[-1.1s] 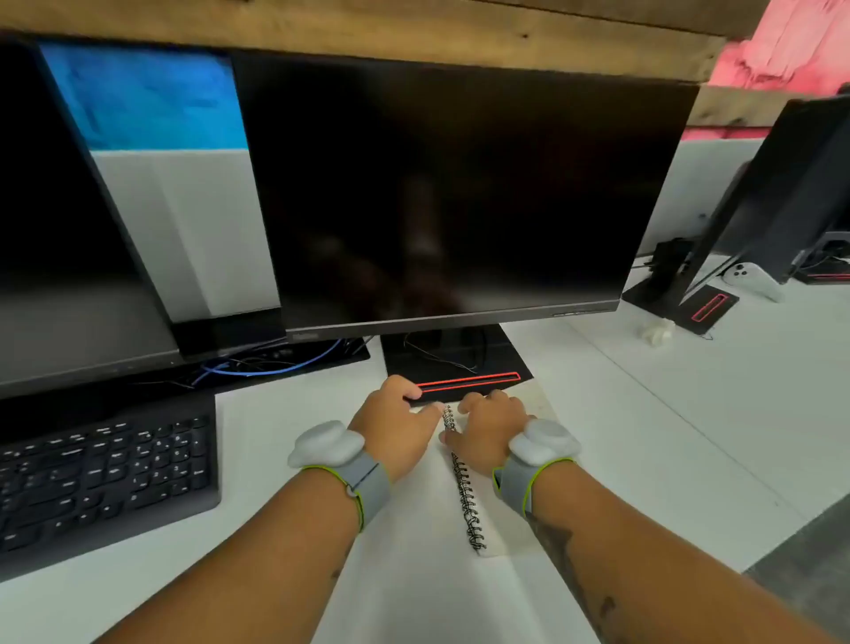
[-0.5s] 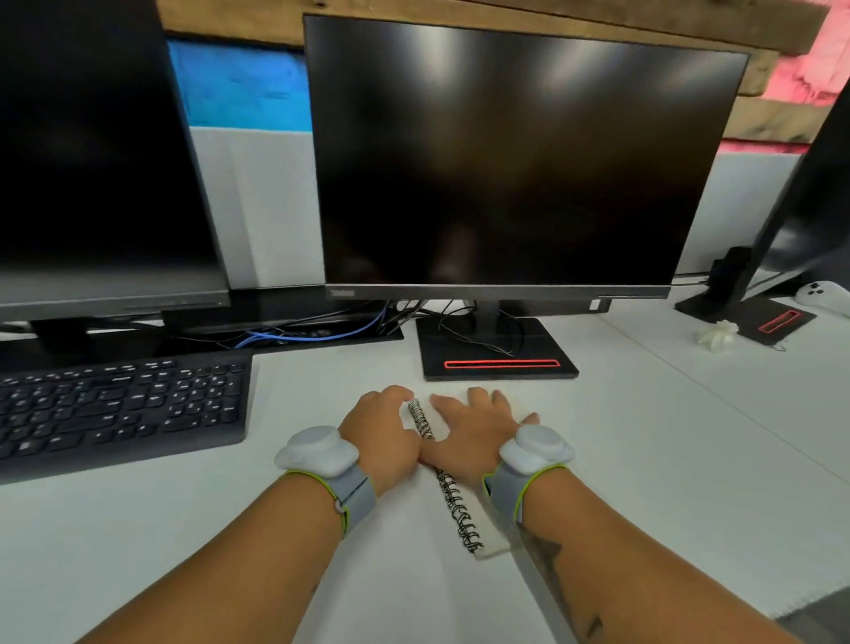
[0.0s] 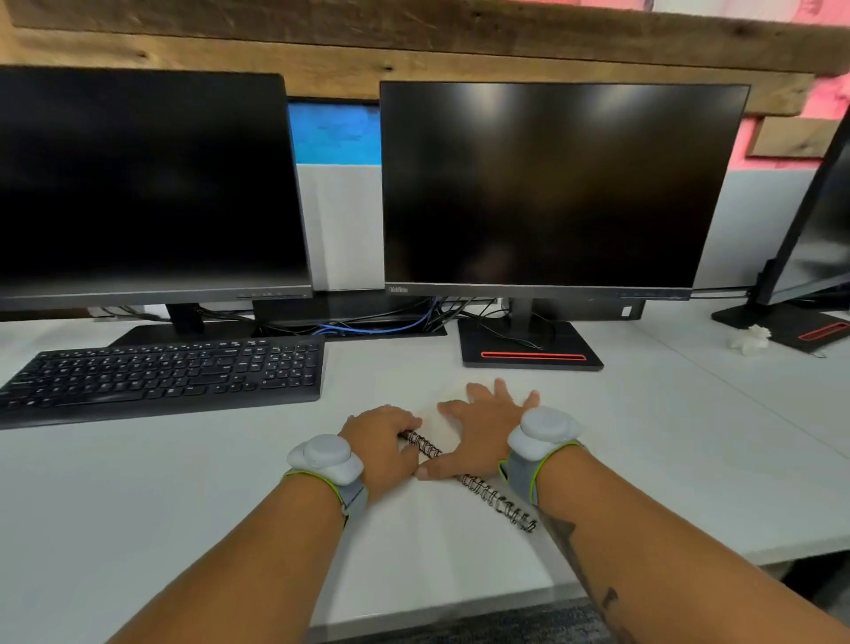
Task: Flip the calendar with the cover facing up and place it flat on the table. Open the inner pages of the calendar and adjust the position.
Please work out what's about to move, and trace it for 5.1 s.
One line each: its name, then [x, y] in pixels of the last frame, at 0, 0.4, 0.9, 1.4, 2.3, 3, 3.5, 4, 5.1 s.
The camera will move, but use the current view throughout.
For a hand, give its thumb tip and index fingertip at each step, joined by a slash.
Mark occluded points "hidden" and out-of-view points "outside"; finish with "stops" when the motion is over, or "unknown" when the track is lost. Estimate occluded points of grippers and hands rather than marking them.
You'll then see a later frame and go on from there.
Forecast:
spiral-bound 2026 desk calendar: [494, 462] [470, 432] [434, 392] [427, 385] [439, 388] stops
left hand: [413, 444]/[420, 412] [416, 439]/[410, 427] [381, 332]/[379, 327] [386, 385]/[375, 311] [409, 387]/[381, 327] [410, 287]/[379, 207] [419, 356]/[428, 302] [430, 361]/[426, 308] [408, 407]/[387, 346]
right hand: [420, 475]/[439, 404] [444, 465]/[427, 416] [435, 349]/[402, 318] [455, 372]/[458, 297] [476, 375]/[511, 316] [566, 189]/[548, 213] [471, 334]/[451, 300] [439, 349]/[450, 312] [491, 391]/[542, 326]

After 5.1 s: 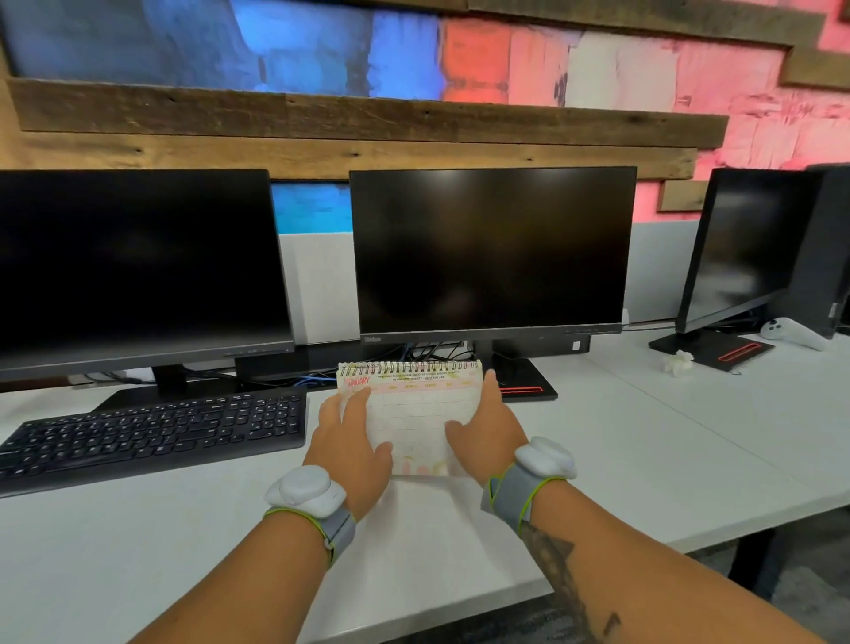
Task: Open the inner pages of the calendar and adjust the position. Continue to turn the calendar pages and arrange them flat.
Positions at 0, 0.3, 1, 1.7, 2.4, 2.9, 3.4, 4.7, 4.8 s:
left hand: [387, 442]/[365, 389] [411, 472]/[378, 481] [383, 463]/[385, 417] [377, 425]/[363, 356] [375, 401]/[361, 357] [390, 427]/[356, 364] [394, 429]/[370, 391] [399, 392]/[402, 337] [402, 393]/[401, 343]
right hand: [456, 421]/[495, 363] [462, 381]/[447, 368] [477, 273]/[446, 323] [423, 358]/[438, 303] [412, 389]/[437, 347] [419, 415]/[455, 357] [429, 412]/[440, 372] [440, 370]/[424, 338] [442, 374]/[423, 343]

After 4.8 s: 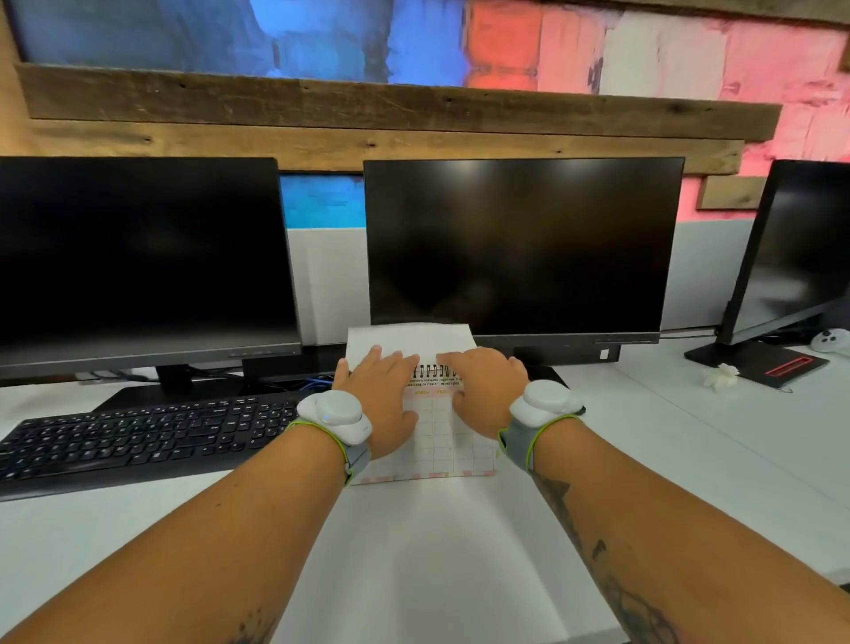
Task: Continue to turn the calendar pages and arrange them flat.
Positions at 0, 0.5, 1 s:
left hand: [415, 406]/[415, 350] [417, 396]/[416, 375] [394, 440]/[359, 364]
right hand: [459, 386]/[439, 351] [433, 386]/[445, 370] [466, 421]/[508, 366]

